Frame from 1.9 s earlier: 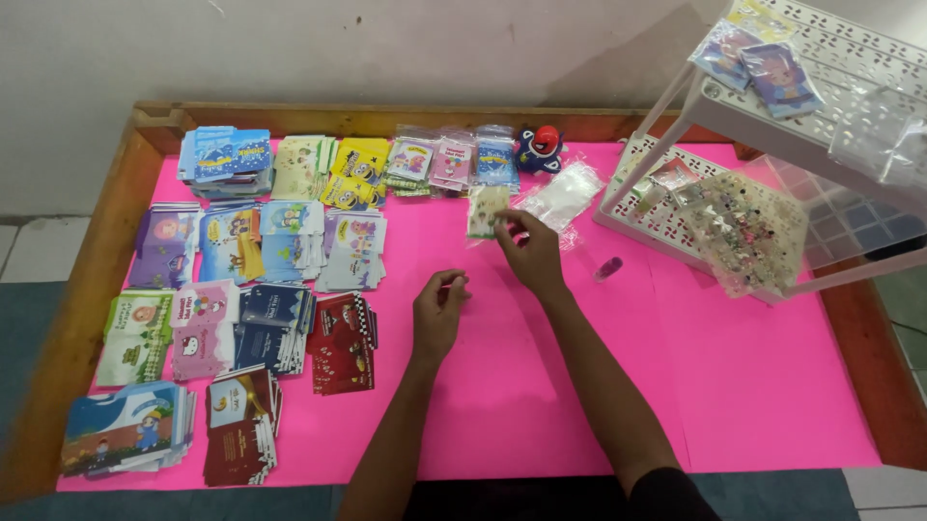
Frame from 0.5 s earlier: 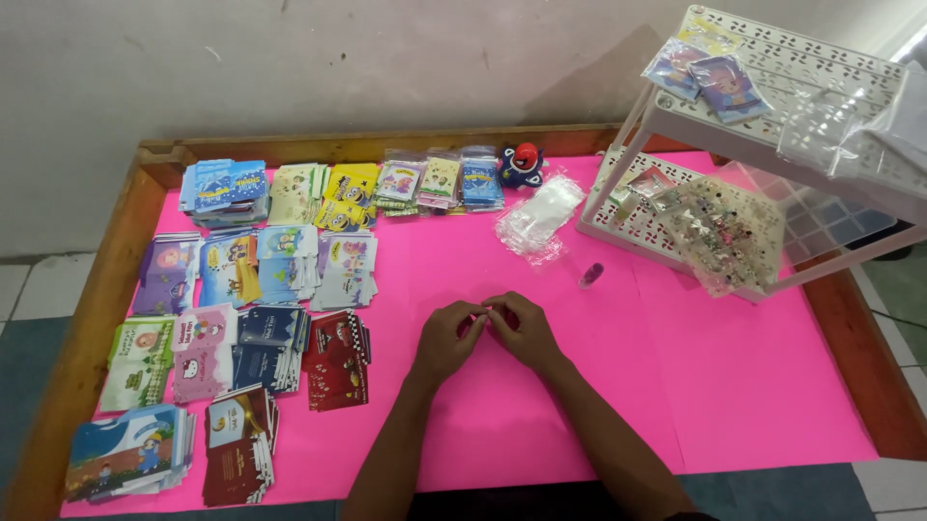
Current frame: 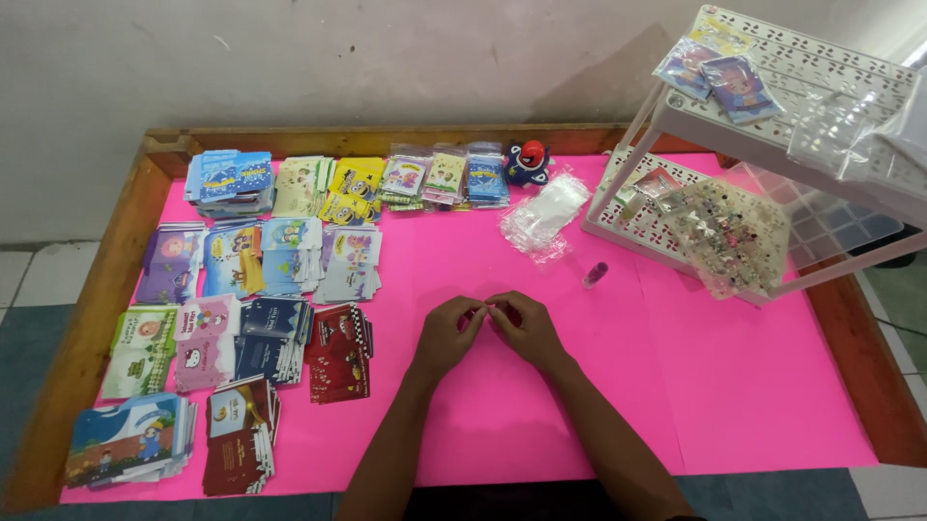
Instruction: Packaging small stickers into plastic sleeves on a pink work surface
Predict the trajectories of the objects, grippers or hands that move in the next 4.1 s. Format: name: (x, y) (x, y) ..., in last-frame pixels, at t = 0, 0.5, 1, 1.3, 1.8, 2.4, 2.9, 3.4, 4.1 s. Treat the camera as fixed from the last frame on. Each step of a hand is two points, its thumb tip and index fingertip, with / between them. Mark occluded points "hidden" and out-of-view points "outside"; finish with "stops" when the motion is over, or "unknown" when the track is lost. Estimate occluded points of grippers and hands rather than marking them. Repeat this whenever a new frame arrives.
yellow Minion card: (353, 190) (353, 190) (355, 187) (356, 188) (333, 171) (483, 292) stops
left hand: (485, 309)/(488, 308) (355, 210)/(345, 199) (360, 209)/(344, 202) (364, 213)/(337, 200) (322, 191)/(315, 179) (461, 298)/(470, 294) (475, 328)/(473, 326) (471, 324)/(471, 310) (486, 333)/(488, 329)
right hand: (492, 309)/(486, 302) (492, 310)/(485, 304) (490, 307)/(484, 301) (490, 307)/(484, 301) (491, 308)/(484, 301) (501, 313)/(496, 307) (484, 329)/(484, 325) (489, 326)/(489, 305) (506, 319)/(498, 299)

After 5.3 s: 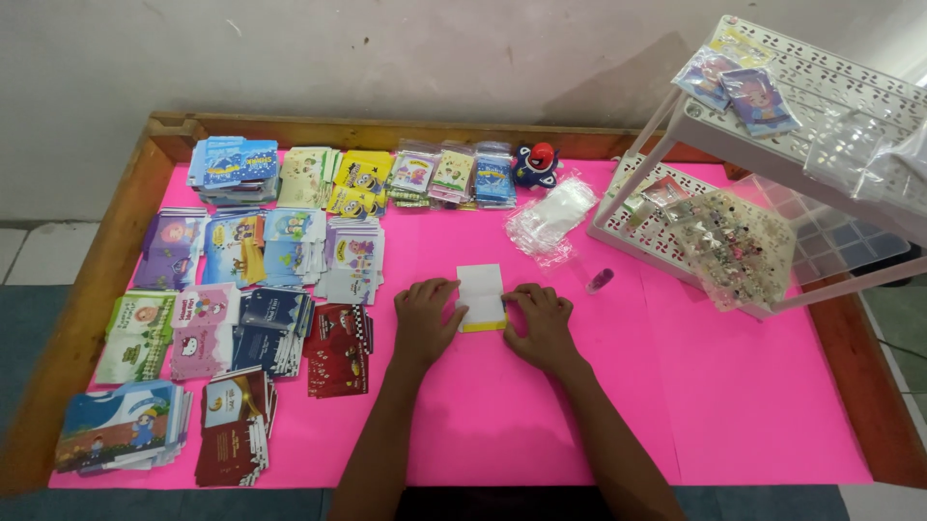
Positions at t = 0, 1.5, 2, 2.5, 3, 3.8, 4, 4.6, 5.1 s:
purple glue stick: (600, 279) (547, 287) (511, 319) (516, 318) (516, 316) (505, 294) (513, 299) (497, 331) (521, 315)
right hand: (511, 329)/(505, 301) (538, 294)/(539, 274) (498, 322)/(500, 307) (500, 322)/(505, 307) (502, 320)/(505, 305) (495, 294)/(498, 280) (500, 301)/(504, 288) (483, 334)/(482, 319) (504, 317)/(507, 303)

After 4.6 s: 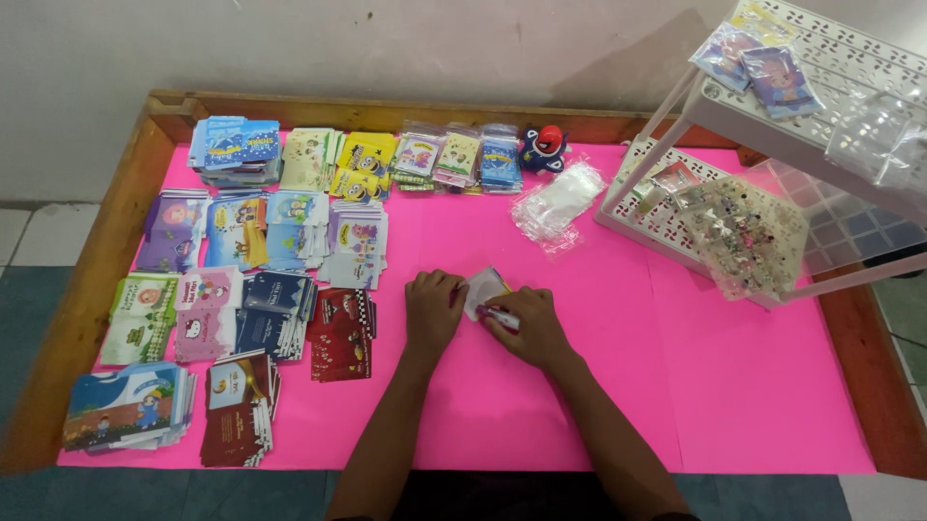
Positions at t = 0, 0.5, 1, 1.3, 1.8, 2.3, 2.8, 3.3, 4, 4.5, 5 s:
yellow Minion card: (482, 291) (484, 292) (484, 291) (487, 291) (489, 291) (490, 293) (489, 297) (490, 297) (489, 297) (499, 310) (494, 283)
purple glue stick: (501, 317) (526, 301) (509, 311) (558, 270) (635, 269) (627, 267) stops
left hand: (464, 286)/(462, 284) (463, 286)/(462, 283) (464, 286)/(462, 283) (466, 287)/(461, 284) (484, 311)/(480, 274) (485, 309)/(482, 299) (479, 308)/(487, 301) (474, 310)/(479, 297) (475, 312)/(480, 309) (482, 323)/(486, 320) (502, 300)/(501, 310)
right hand: (487, 320)/(486, 305) (509, 303)/(512, 289) (494, 313)/(498, 301) (547, 277)/(552, 260) (617, 269)/(637, 261) (588, 262)/(667, 253) (497, 306)/(493, 288) (499, 311)/(500, 285) (505, 304)/(499, 277) (504, 315)/(505, 297) (501, 306)/(505, 299)

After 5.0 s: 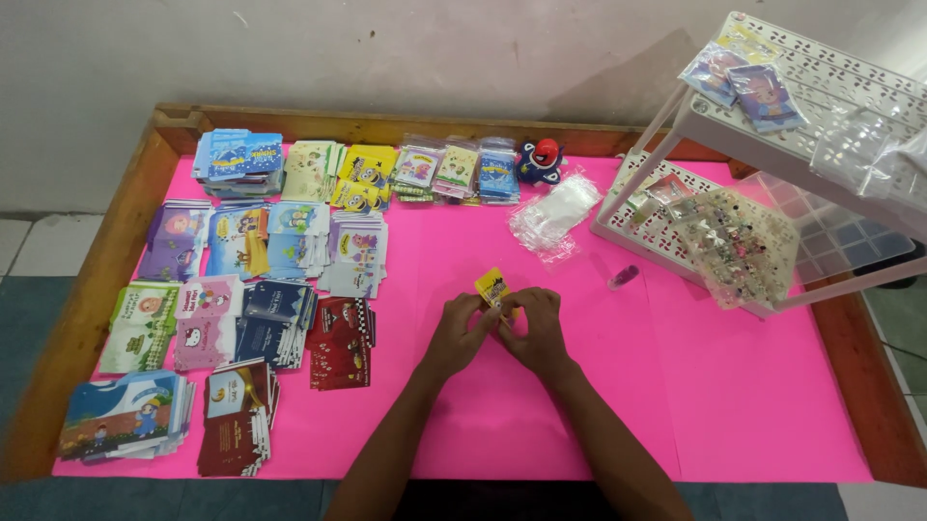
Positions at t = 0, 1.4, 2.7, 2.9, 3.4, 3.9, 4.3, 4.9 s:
yellow Minion card: (492, 291) (481, 296) (509, 325) (510, 326) (496, 305) (499, 323) (512, 309) (528, 285)
clear plastic sleeve: hidden (552, 220) (519, 298) (517, 299) (502, 294) (478, 300) (479, 295) (489, 312)
left hand: (500, 308)/(499, 318) (480, 302)/(473, 308) (504, 333)/(500, 328) (502, 335)/(503, 327) (491, 311)/(495, 306) (477, 300)/(466, 290) (477, 297)/(481, 292) (499, 314)/(500, 306)
right hand: (499, 314)/(504, 306) (540, 234)/(548, 217) (516, 291)/(511, 288) (514, 290)/(513, 296) (519, 300)/(517, 286) (499, 315)/(493, 292) (511, 305)/(515, 306) (541, 284)/(542, 278)

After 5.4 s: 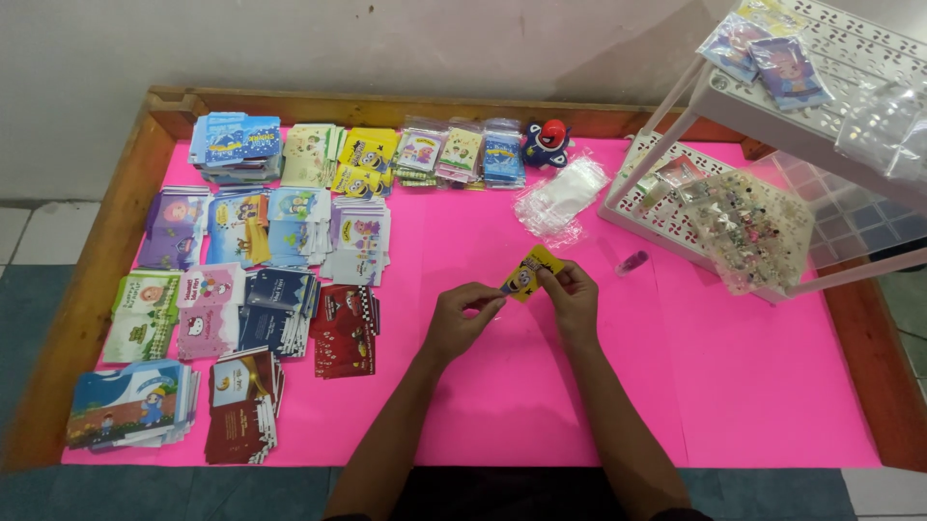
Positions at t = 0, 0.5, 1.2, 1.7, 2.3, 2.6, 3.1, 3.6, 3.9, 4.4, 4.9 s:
yellow Minion card: (532, 274) (513, 285) (489, 309) (492, 286) (495, 278) (506, 193) (496, 155) stops
clear plastic sleeve: (497, 300) (500, 299) (490, 302) (492, 276) (496, 267) (507, 184) (498, 146) stops
left hand: (503, 302)/(505, 294) (500, 298)/(501, 294) (489, 289)/(496, 282) (482, 286)/(483, 280) (475, 282)/(467, 267) (474, 279)/(475, 270) (479, 280)/(482, 274) (479, 280)/(482, 277) (486, 286)/(489, 283) (414, 254)/(414, 242) (371, 257)/(361, 249)
right hand: (533, 268)/(539, 272) (517, 286)/(527, 260) (503, 297)/(506, 287) (515, 289)/(538, 245) (508, 292)/(513, 280) (521, 205)/(523, 192) (498, 163)/(504, 153) (501, 227)/(495, 211) (503, 281)/(496, 272) (498, 287)/(489, 279) (497, 289)/(488, 281)

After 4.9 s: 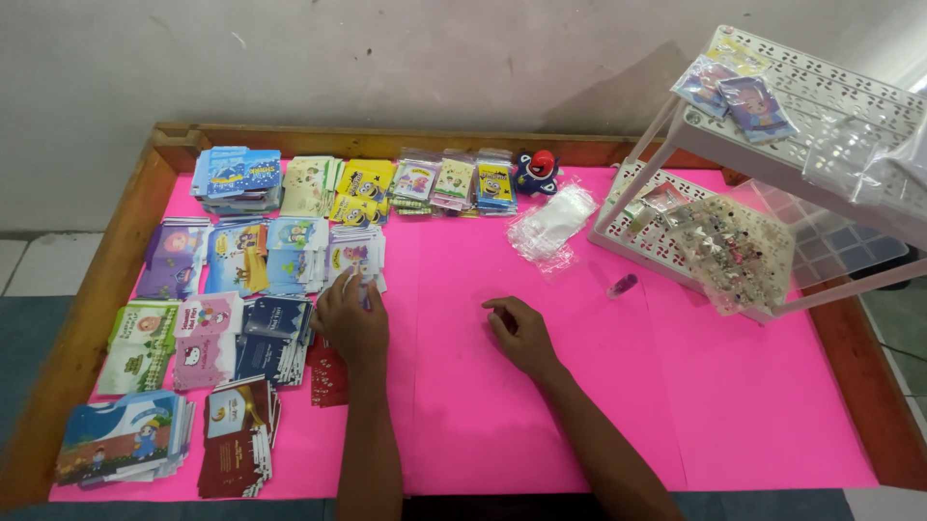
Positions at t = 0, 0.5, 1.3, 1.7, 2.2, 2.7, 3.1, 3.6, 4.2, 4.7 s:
lavender cartoon card with white back: (352, 266) (350, 267) (486, 321) (482, 284) (485, 289) stops
left hand: (370, 285)/(359, 277) (362, 282)/(354, 278) (458, 307)/(450, 284) (502, 331)/(492, 307) (489, 326)/(490, 322) (487, 327)/(488, 315) (477, 324)/(480, 316) (475, 332)/(488, 332) (484, 334)/(496, 329) (472, 325)/(479, 321)
right hand: (493, 316)/(484, 308) (492, 316)/(483, 308) (514, 311)/(516, 307) (519, 309)/(507, 292) (504, 328)/(504, 318) (495, 326)/(501, 321) (504, 325)/(510, 305) (526, 316)/(523, 308) (511, 321)/(512, 317) (513, 326)/(511, 299)

